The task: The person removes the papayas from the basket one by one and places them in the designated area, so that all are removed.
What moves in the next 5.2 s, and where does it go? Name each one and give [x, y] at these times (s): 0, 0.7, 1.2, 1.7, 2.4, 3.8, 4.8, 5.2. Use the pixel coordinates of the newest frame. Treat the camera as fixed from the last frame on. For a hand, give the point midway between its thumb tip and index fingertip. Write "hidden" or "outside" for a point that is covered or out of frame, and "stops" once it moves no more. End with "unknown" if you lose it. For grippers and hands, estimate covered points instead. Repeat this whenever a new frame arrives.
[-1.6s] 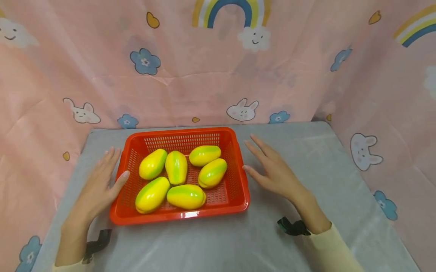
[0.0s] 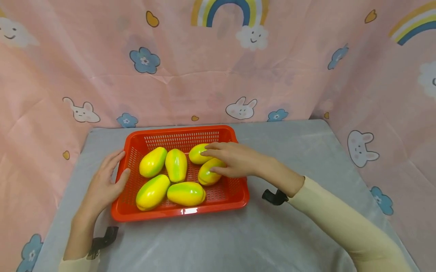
yellow-green papaya: [211, 172] [210, 173] [210, 174] [211, 176] [205, 174] [218, 155] [240, 145] [246, 142]
right hand: [213, 164] [209, 174] [212, 177] [210, 178] [206, 174] [221, 155] [248, 141] [255, 137]

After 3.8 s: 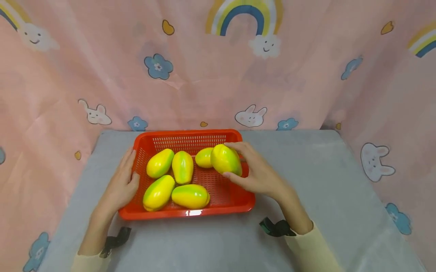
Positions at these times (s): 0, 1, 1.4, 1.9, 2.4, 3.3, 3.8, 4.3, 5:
yellow-green papaya: [226, 161] [249, 152] [255, 150] [260, 148] [261, 150] [261, 153] stops
right hand: [229, 161] [257, 148] [264, 145] [268, 143] [267, 146] [266, 149] [264, 151] [264, 151] [267, 148]

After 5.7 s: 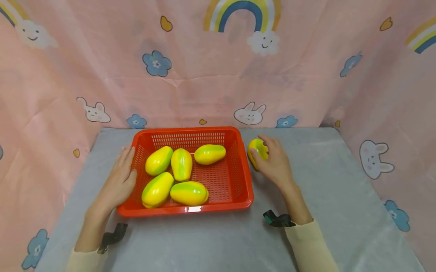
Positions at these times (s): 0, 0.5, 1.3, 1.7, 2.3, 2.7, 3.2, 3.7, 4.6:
right hand: [261, 143] [246, 138] [223, 143] [216, 145] [202, 150] [203, 155] [203, 154] [204, 158] [206, 158]

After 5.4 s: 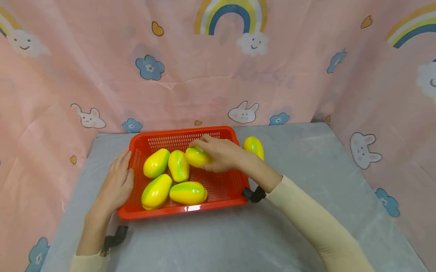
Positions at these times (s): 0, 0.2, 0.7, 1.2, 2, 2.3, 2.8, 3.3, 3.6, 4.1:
yellow-green papaya: [200, 157] [201, 158] [209, 155] [219, 155] [233, 153] [239, 150] [246, 144] [257, 139] [261, 139] [268, 139]
right hand: [202, 157] [204, 159] [213, 155] [222, 154] [240, 150] [247, 145] [255, 140] [265, 135] [269, 134] [275, 132]

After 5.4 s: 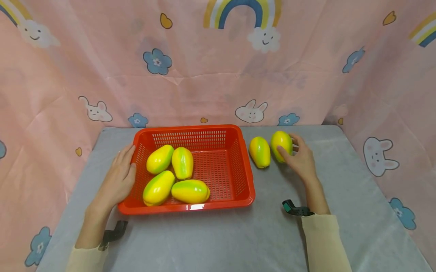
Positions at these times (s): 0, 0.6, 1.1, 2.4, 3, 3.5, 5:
right hand: [289, 140] [286, 143] [286, 143] [287, 139] [274, 135] [251, 139] [198, 171]

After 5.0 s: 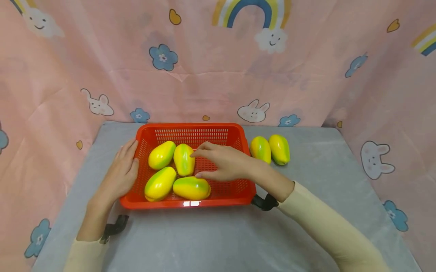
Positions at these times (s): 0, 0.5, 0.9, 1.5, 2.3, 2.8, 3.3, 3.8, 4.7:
yellow-green papaya: [191, 188] [191, 188] [191, 188] [191, 187] [191, 187] [192, 186] [196, 182] [200, 176] [205, 164]
right hand: [201, 168] [194, 176] [192, 184] [191, 187] [191, 187] [192, 185] [197, 180] [202, 174] [206, 161]

